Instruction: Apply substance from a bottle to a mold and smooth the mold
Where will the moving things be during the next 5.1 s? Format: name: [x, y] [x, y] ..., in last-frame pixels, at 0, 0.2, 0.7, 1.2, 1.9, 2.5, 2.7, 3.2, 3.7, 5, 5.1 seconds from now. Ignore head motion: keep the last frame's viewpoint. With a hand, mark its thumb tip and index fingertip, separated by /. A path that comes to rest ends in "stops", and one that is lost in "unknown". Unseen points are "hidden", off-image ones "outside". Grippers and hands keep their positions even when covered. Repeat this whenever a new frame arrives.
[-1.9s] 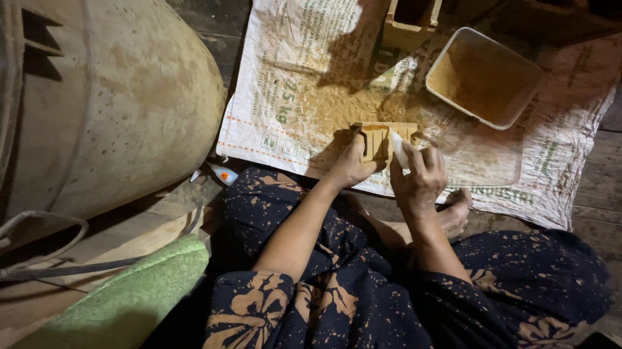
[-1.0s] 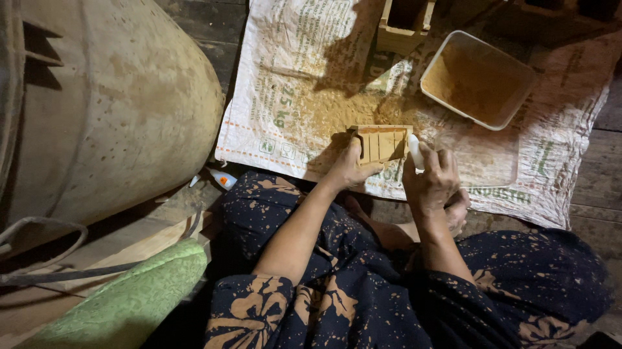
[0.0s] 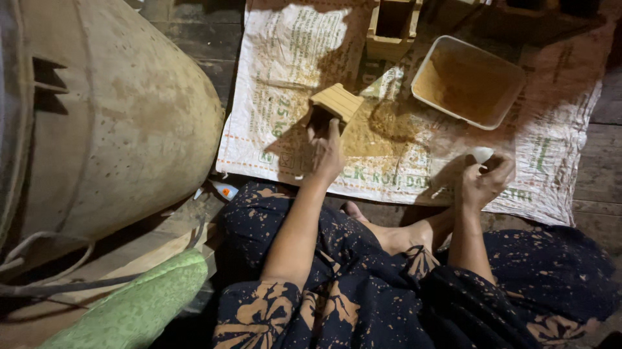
tan grooved wooden mold: [333, 107] [329, 108] [361, 135] [373, 144] stops
left hand: [336, 145]/[336, 116] [336, 145]/[327, 115] [350, 135]/[332, 126] [339, 130]/[348, 145] [369, 154]/[361, 144] [368, 157]/[354, 146] [369, 156]/[355, 146] [370, 156]/[355, 146] [370, 157]/[356, 147] [377, 163]/[353, 149] [377, 164]/[353, 150]
right hand: [483, 169]/[494, 157] [479, 168]/[493, 159] [395, 156]/[408, 137] [389, 147]/[389, 153] [449, 93]/[453, 91] [398, 143]/[404, 137] [399, 141]/[407, 133] [398, 140]/[405, 137] [397, 145]/[409, 132] [465, 100]/[462, 103] [468, 102]/[464, 110]

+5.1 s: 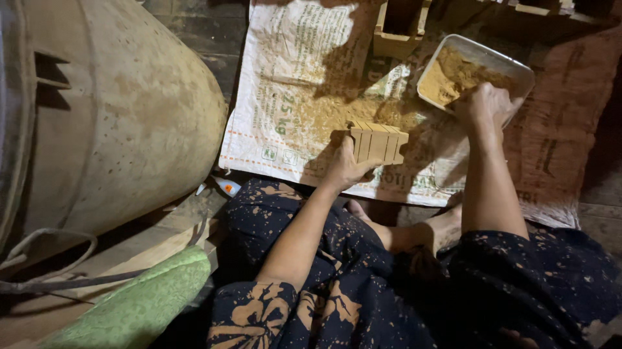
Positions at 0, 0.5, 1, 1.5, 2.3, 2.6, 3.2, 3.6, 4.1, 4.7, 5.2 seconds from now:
left hand: [381, 162]/[357, 147] [373, 160]/[358, 146] [368, 162]/[358, 139] [368, 161]/[357, 145] [382, 160]/[356, 149] [379, 161]/[357, 144] [367, 161]/[358, 148] [364, 160]/[358, 147] [382, 160]/[351, 130] [366, 160]/[359, 145] [363, 159]/[360, 140]
right hand: [473, 100]/[470, 108] [396, 134]/[398, 137] [376, 149]/[385, 132] [380, 148]/[383, 138] [447, 95]/[456, 90] [444, 96]/[445, 93] [380, 134]/[389, 125] [387, 126]/[387, 120] [465, 82]/[458, 82] [387, 134]/[385, 128] [376, 118]/[380, 113]

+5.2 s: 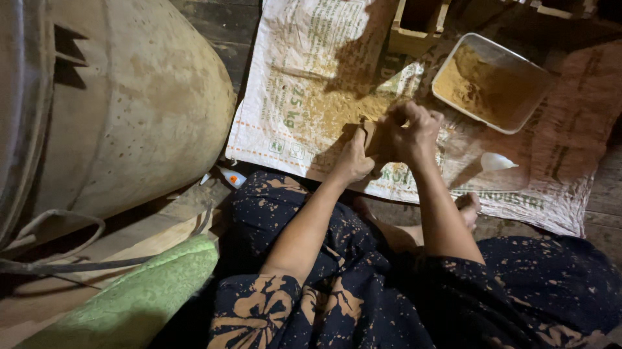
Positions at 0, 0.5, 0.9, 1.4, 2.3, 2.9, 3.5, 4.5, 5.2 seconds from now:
left hand: [371, 160]/[368, 141] [391, 159]/[364, 133] [373, 158]/[371, 140] [367, 162]/[366, 150] [387, 158]/[368, 137] [375, 161]/[374, 133] [380, 159]/[369, 144] [385, 159]/[367, 145] [387, 161]/[370, 147]
right hand: [387, 119]/[392, 114] [472, 104]/[473, 112] [399, 130]/[394, 124] [379, 127]/[383, 120] [449, 106]/[446, 103] [373, 119]/[381, 116] [414, 115]/[415, 108] [413, 143]/[428, 135] [421, 140]/[430, 130]

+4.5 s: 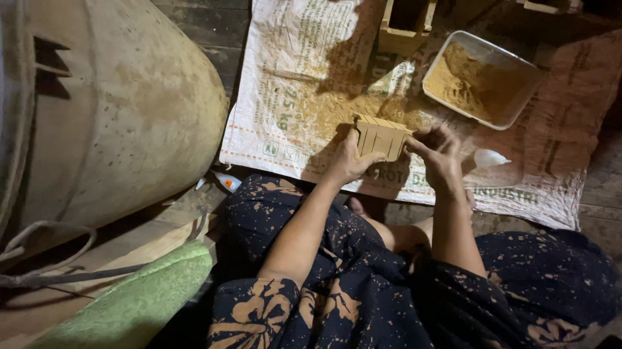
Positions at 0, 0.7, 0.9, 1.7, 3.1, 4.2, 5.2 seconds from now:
right hand: [405, 140]/[420, 132] [413, 138]/[422, 128] [413, 132]/[419, 126] [466, 100]/[461, 106] [390, 149]/[396, 137] [473, 98]/[461, 97] [448, 94]/[450, 94]

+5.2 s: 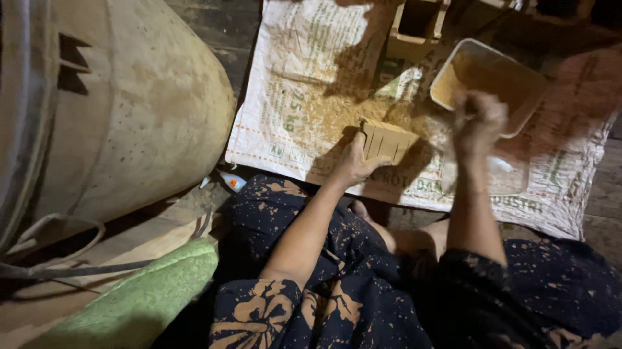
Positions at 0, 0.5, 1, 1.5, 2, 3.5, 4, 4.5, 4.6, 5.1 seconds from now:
tan grooved wooden mold: [389, 142] [388, 141] [382, 142] [388, 143] [388, 141] [392, 146] [400, 150] [408, 148] stops
small white squeeze bottle: [497, 166] [497, 166] [497, 166] [497, 166] [497, 166] [493, 168] [452, 154] [398, 155] [393, 155] [390, 155]
left hand: [381, 164]/[366, 148] [388, 159]/[361, 134] [369, 161]/[367, 147] [387, 161]/[370, 145] [386, 160]/[361, 136] [387, 159]/[378, 141] [374, 151]/[378, 144] [375, 148]/[383, 140] [374, 145]/[384, 141] [378, 141]/[388, 137]
right hand: [454, 100]/[456, 100] [456, 106]/[454, 99] [388, 126]/[389, 122] [468, 98]/[469, 94] [446, 105]/[440, 107] [482, 168]/[521, 164] [442, 158]/[458, 151] [403, 165]/[405, 155] [400, 164]/[402, 154] [394, 161]/[395, 154]

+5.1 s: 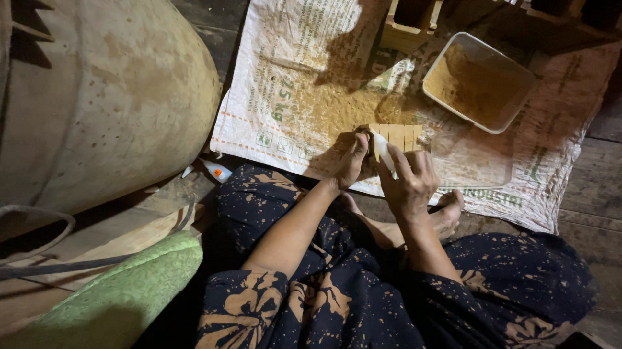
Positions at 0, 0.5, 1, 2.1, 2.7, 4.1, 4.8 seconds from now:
tan grooved wooden mold: [398, 142] [398, 143] [397, 143] [391, 145] [389, 144] [330, 86] [363, 117]
small white squeeze bottle: [383, 149] [383, 151] [387, 152] [408, 151] [421, 152] [483, 164] [483, 164]
left hand: [371, 135]/[380, 131] [374, 134]/[383, 126] [373, 136]/[385, 133] [369, 141]/[378, 143] [366, 141]/[374, 140] [337, 116]/[327, 100] [357, 140]/[342, 103]
right hand: [386, 156]/[388, 149] [387, 155]/[387, 149] [390, 155]/[392, 149] [412, 160]/[413, 150] [423, 158]/[425, 148] [482, 179]/[510, 162] [454, 103]/[462, 107]

